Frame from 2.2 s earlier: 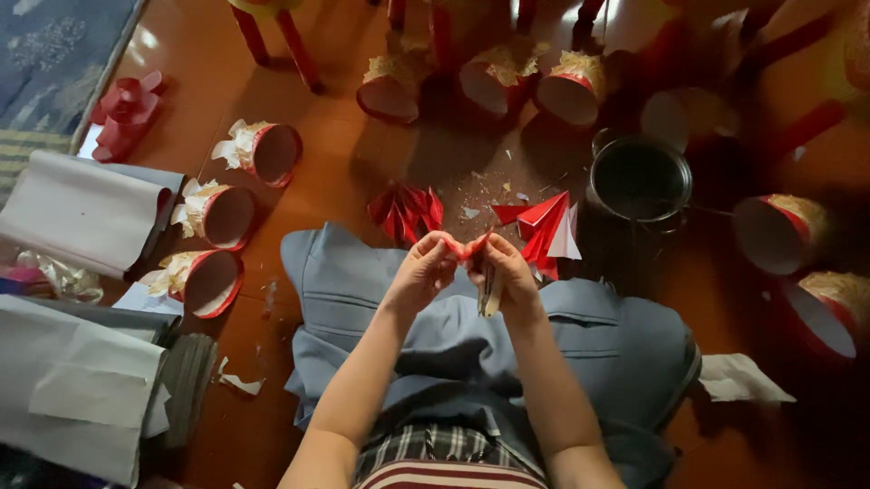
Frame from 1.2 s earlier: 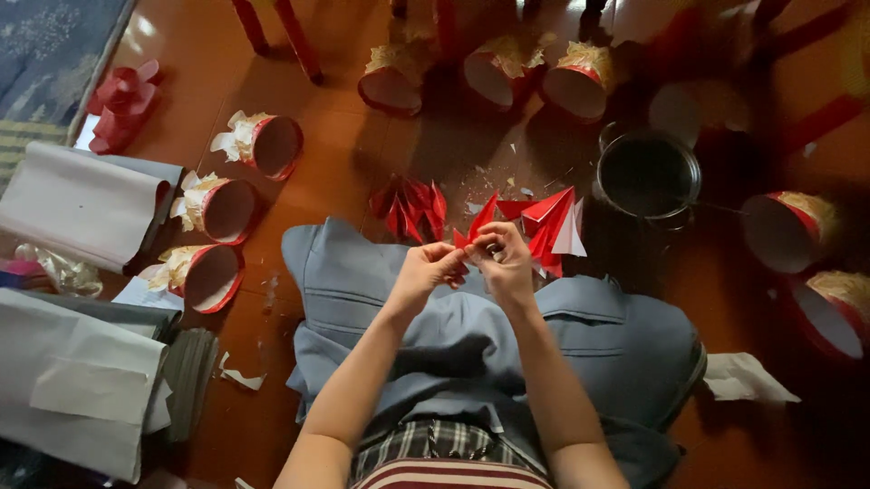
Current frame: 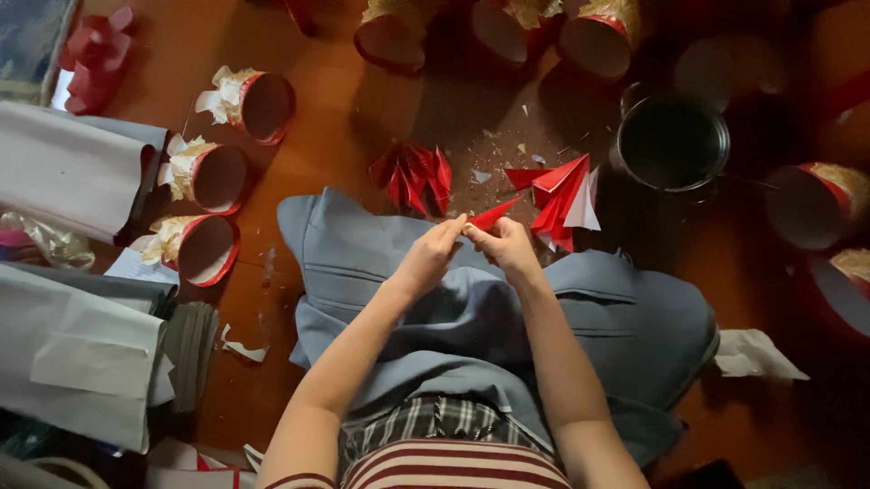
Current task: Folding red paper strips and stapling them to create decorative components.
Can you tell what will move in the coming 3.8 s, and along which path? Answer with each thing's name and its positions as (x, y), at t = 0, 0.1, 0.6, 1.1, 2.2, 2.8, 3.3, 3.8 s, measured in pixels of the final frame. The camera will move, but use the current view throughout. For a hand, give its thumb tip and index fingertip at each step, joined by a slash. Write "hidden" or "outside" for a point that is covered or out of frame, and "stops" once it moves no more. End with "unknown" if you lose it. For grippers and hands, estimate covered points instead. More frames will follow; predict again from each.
small cream stapler: (470, 230) (466, 233) (514, 227) (522, 215) (495, 258) (486, 265) (486, 235) (514, 228)
folded red paper piece: (491, 215) (488, 218) (440, 164) (440, 174) hidden hidden hidden hidden
folded red paper piece: (523, 177) (523, 177) (523, 177) (516, 164) (474, 219) (452, 236) (472, 210) (462, 199)
left hand: (460, 242)/(466, 216) (460, 242)/(463, 222) (478, 202)/(470, 175) (494, 189)/(491, 185) (465, 227)/(459, 228) (462, 231)/(462, 200) (459, 234)/(443, 181) (446, 215)/(448, 219)
right hand: (463, 228)/(474, 238) (462, 229)/(474, 238) (515, 204)/(520, 206) (520, 216)/(520, 184) (501, 212)/(496, 206) (457, 247)/(461, 236) (459, 235)/(467, 224) (552, 188)/(534, 179)

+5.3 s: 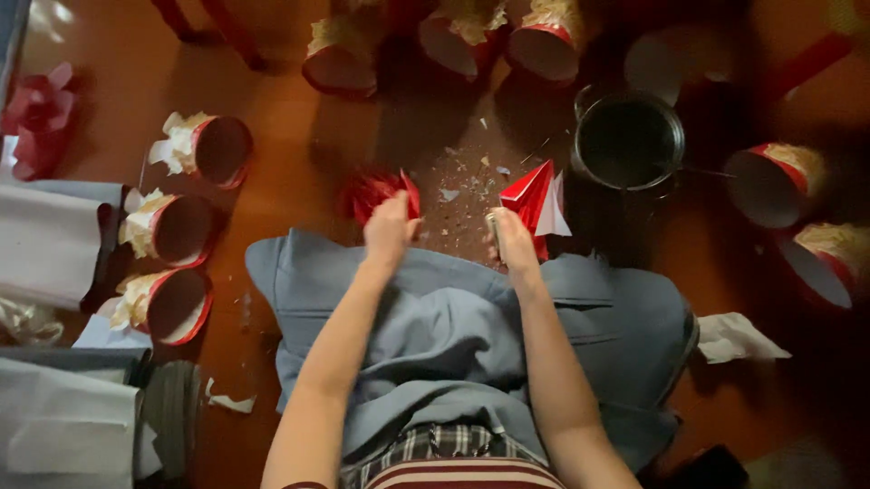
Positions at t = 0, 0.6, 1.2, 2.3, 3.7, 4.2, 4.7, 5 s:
small cream stapler: (496, 236) (533, 236) (510, 242) (496, 255) (472, 285) (478, 289) (473, 297) (465, 291)
folded red paper piece: (526, 186) (509, 173) (482, 260) (477, 296) (447, 268) (447, 270) (446, 295) (430, 288)
left hand: (419, 219)/(403, 190) (490, 183)/(491, 172) (462, 265)/(474, 241) (452, 277)/(465, 266) (432, 251)/(428, 243) (422, 241)/(428, 242) (442, 256)/(443, 238) (434, 259)/(437, 229)
right hand: (497, 210)/(489, 219) (553, 200)/(547, 206) (488, 224)/(491, 218) (494, 220)/(480, 225) (458, 241)/(457, 235) (473, 236)/(468, 234) (451, 262)/(452, 251) (443, 273)/(438, 266)

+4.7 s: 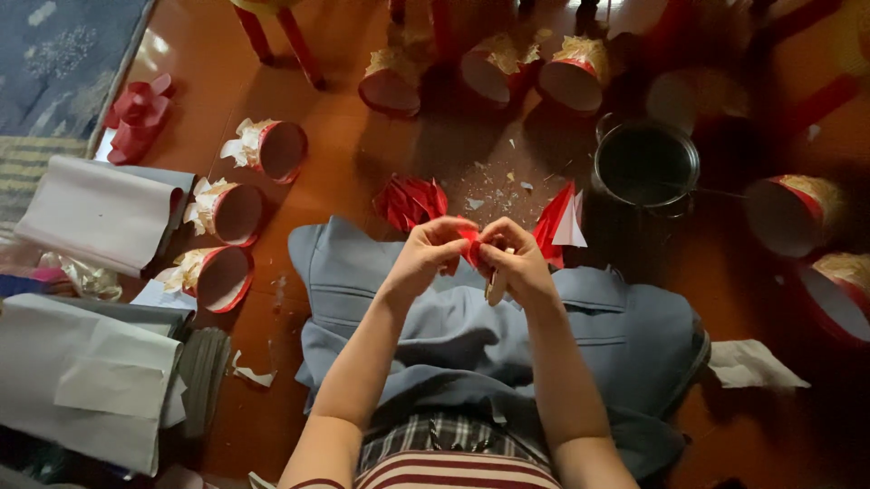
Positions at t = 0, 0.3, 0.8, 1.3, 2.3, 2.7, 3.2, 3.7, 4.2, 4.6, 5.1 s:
small cream stapler: (495, 283) (488, 278) (497, 247) (499, 243) (471, 250) (494, 246) (507, 248) (523, 250) (501, 275) (504, 271) (493, 276)
folded red paper piece: (472, 247) (460, 239) (485, 214) (472, 216) (491, 240) (447, 207) hidden hidden hidden hidden hidden
folded red paper piece: (552, 217) (552, 217) (552, 217) (552, 217) (552, 217) (552, 217) (558, 215) (475, 236) (475, 235) (484, 234) (463, 249)
left hand: (470, 242)/(472, 227) (463, 244)/(467, 217) (468, 240)/(463, 210) (456, 234)/(460, 235) (461, 259)/(466, 239) (431, 233)/(433, 228) (433, 223)/(427, 210) (480, 251)/(480, 247) (470, 248)/(471, 235) (463, 240)/(468, 239) (466, 231)/(463, 211)
right hand: (478, 249)/(479, 239) (470, 260)/(466, 251) (470, 238)/(482, 230) (470, 235)/(485, 213) (463, 255)/(470, 256) (485, 241)/(486, 233) (568, 236)/(575, 230) (497, 259)/(493, 239) (492, 232)/(497, 230) (505, 232)/(501, 229) (470, 253)/(475, 245)

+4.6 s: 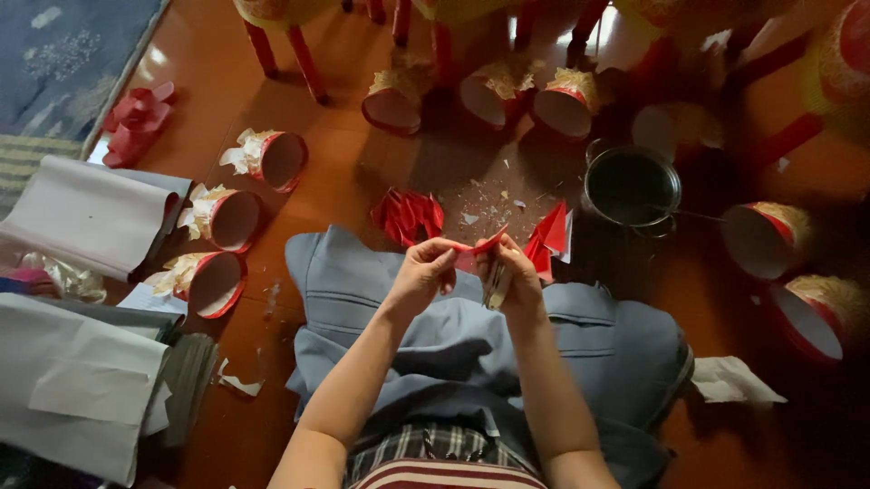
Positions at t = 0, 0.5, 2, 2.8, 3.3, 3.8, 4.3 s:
small cream stapler: (495, 284) (485, 288) (510, 254) (460, 259) (511, 251) (510, 260) (510, 270)
folded red paper piece: (477, 246) (458, 259) (458, 231) (478, 245) (419, 207) hidden hidden
folded red paper piece: (552, 228) (552, 228) (552, 228) (552, 228) (552, 228) (546, 222) (478, 246)
left hand: (457, 252)/(461, 251) (460, 243)/(457, 224) (443, 250)/(446, 253) (447, 265)/(456, 250) (416, 237)/(407, 244) (450, 239)/(442, 248) (474, 252)/(472, 248)
right hand: (497, 246)/(493, 243) (463, 265)/(468, 257) (532, 220)/(517, 213) (454, 264)/(461, 268) (489, 253)/(504, 241) (541, 233)/(545, 235) (496, 266)/(503, 251)

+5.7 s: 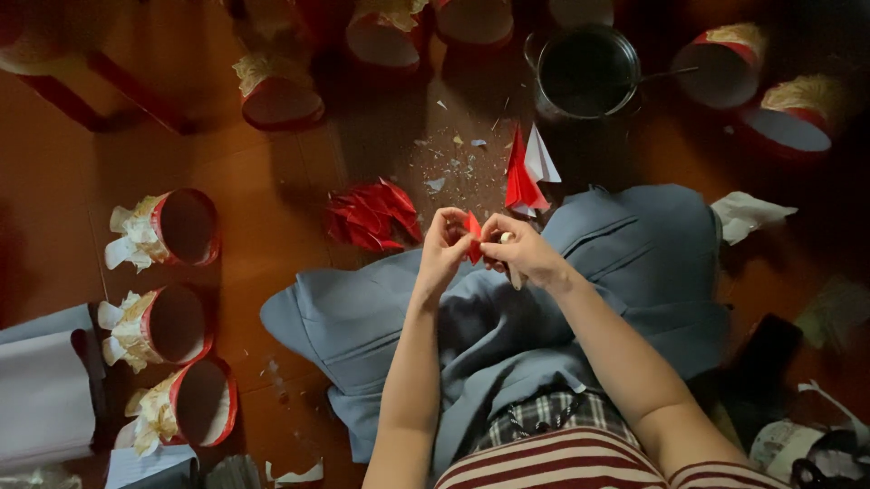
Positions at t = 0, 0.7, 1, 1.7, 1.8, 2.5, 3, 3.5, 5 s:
small cream stapler: (513, 261) (510, 230) (500, 230) (502, 237) (501, 234) (496, 220) (531, 206) (519, 205) (493, 249)
folded red paper piece: (472, 236) (480, 227) (487, 201) (516, 213) (516, 212) (402, 192) hidden hidden hidden
folded red paper piece: (519, 183) (519, 183) (519, 183) (519, 183) (519, 183) (519, 183) (518, 188) (486, 228) (461, 237)
left hand: (474, 239)/(467, 219) (482, 233)/(467, 201) (472, 227)/(474, 233) (478, 236)/(485, 222) (475, 236)/(486, 220) (407, 223)/(403, 214) (455, 225)/(447, 198) (484, 231)/(476, 238) (458, 229)/(454, 222)
right hand: (475, 252)/(482, 243) (490, 233)/(488, 217) (474, 236)/(473, 202) (490, 246)/(496, 239) (489, 244)/(494, 235) (485, 226)/(487, 210) (537, 192)/(529, 182) (496, 224)/(483, 204) (461, 237)/(465, 229)

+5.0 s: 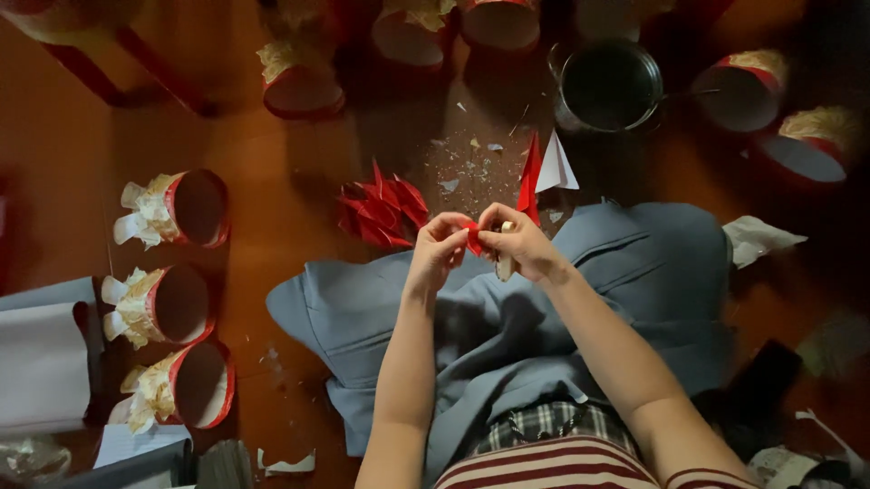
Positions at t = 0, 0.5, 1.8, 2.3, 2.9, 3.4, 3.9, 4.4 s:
small cream stapler: (504, 253) hidden (492, 237) (477, 226) (504, 232) (527, 237) (518, 245) hidden
folded red paper piece: (474, 238) (472, 234) (508, 215) (490, 213) (371, 197) hidden hidden hidden
red and white paper piece: (556, 166) (556, 166) (556, 166) (556, 166) (547, 163) (485, 203) (487, 239) (481, 228)
left hand: (471, 230)/(467, 222) (476, 234)/(472, 210) (479, 227)/(481, 224) (456, 222)/(460, 219) (423, 207)/(428, 198) (475, 227)/(460, 200) (482, 251)/(479, 243) (451, 232)/(449, 217)
right hand: (474, 238)/(478, 230) (484, 255)/(469, 248) (479, 244)/(496, 245) (469, 229)/(477, 231) (560, 174)/(568, 158) (497, 229)/(489, 201) (497, 257)/(489, 229) (746, 312)/(746, 309)

